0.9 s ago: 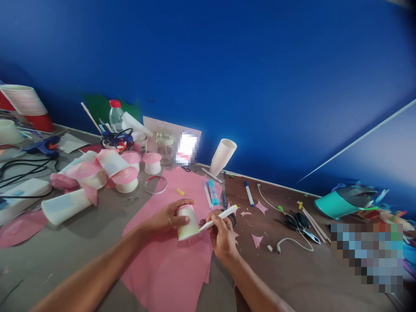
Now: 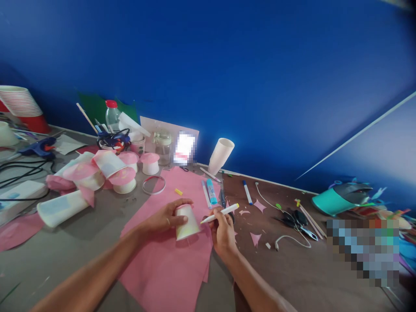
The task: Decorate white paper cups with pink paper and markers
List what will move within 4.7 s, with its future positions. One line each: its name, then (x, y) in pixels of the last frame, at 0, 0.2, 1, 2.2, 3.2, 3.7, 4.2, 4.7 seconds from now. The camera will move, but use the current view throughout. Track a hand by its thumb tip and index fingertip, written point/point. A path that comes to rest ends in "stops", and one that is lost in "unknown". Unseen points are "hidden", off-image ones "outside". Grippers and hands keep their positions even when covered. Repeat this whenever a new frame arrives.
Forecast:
white marker with yellow end: (220, 214) (217, 216) (219, 220) (209, 231) (225, 226) (216, 216) (217, 217) (218, 213)
left hand: (190, 218)/(193, 204) (190, 218)/(193, 204) (184, 208)/(187, 195) (190, 218)/(193, 202) (194, 236)/(190, 192) (192, 244)/(193, 196) stops
right hand: (212, 208)/(211, 218) (209, 211)/(209, 222) (209, 213)/(204, 207) (208, 221)/(197, 207) (215, 217)/(212, 207) (214, 210)/(212, 221) stops

